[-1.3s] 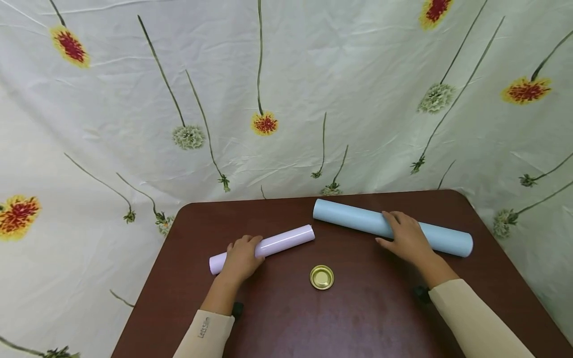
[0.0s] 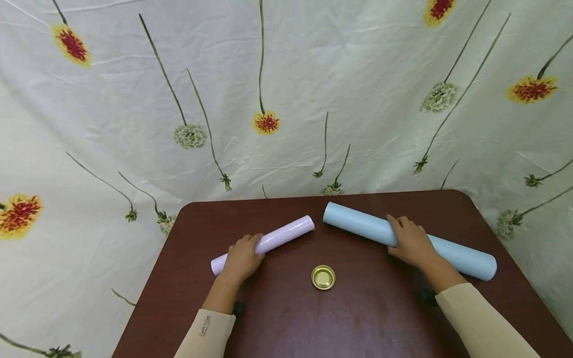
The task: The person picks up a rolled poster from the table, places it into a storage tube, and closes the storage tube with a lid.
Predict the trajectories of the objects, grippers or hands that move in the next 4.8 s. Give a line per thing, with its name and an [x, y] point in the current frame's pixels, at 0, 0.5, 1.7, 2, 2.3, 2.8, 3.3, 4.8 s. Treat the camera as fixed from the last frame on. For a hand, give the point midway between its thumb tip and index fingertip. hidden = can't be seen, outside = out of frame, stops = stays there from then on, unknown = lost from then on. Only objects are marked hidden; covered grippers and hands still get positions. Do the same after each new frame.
rolled lilac poster: [265, 244] [265, 240] [271, 242] [273, 242] [274, 243] [276, 244] [280, 245] [293, 248]
light blue storage tube: [406, 239] [409, 236] [409, 242] [408, 243] [407, 244] [404, 246] [401, 248] [396, 251]
left hand: [252, 243] [253, 240] [260, 241] [261, 242] [263, 243] [264, 244] [268, 245] [281, 247]
right hand: [377, 231] [381, 232] [378, 239] [377, 240] [375, 242] [373, 244] [371, 246] [367, 250]

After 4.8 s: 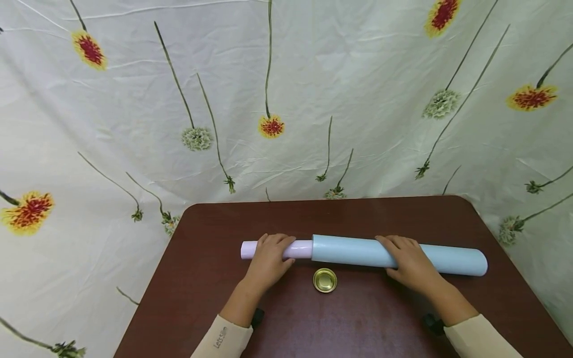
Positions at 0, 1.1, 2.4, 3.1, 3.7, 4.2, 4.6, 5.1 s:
left hand: [284, 249] [273, 237] [251, 233] [256, 232] [261, 234] [265, 236] [269, 238] [274, 241]

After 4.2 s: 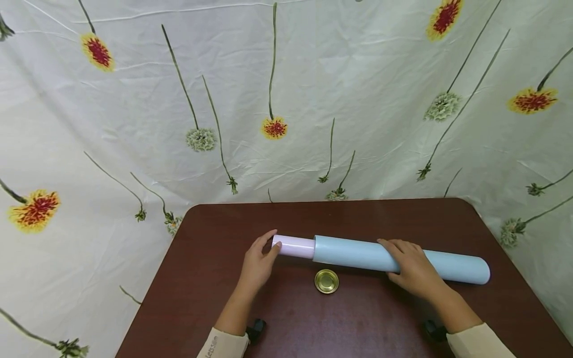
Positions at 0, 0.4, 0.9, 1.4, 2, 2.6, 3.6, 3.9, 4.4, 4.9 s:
rolled lilac poster: [295, 247] [297, 249] [299, 250] [300, 251] [303, 254] [305, 256] hidden hidden hidden hidden
left hand: [268, 236] [272, 238] [276, 241] [281, 243] [286, 246] [287, 249] [291, 254] [291, 254] [293, 259] [310, 276]

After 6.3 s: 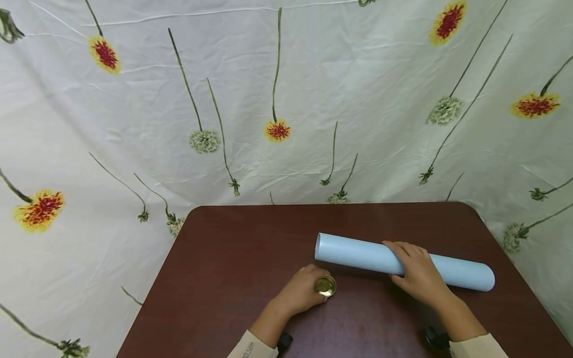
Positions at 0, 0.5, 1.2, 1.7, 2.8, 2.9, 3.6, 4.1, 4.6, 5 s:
light blue storage tube: [403, 261] [403, 261] [402, 261] hidden [396, 265] [395, 266] [387, 268] [384, 269] stops
round gold lid: [325, 286] [311, 272] [303, 257] [303, 248] [306, 251] [305, 251] [300, 253] [296, 254] [293, 254] [290, 254]
left hand: [315, 286] [304, 271] [295, 253] [294, 245] [297, 247] [297, 247] [295, 242] [301, 246] [298, 247] [296, 247]

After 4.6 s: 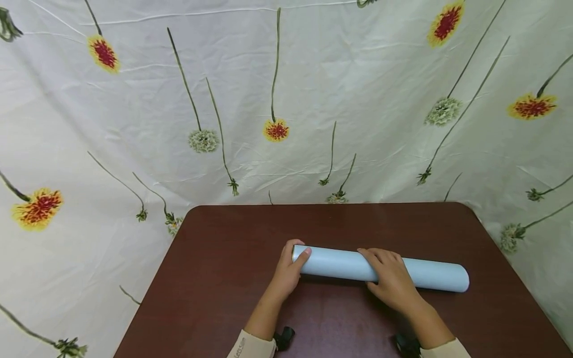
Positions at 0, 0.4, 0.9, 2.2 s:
light blue storage tube: [381, 268] [379, 268] [372, 265] [352, 262]
left hand: [297, 246] [294, 246] [289, 246] [271, 254]
right hand: [351, 265] [350, 264] [351, 263] [364, 262]

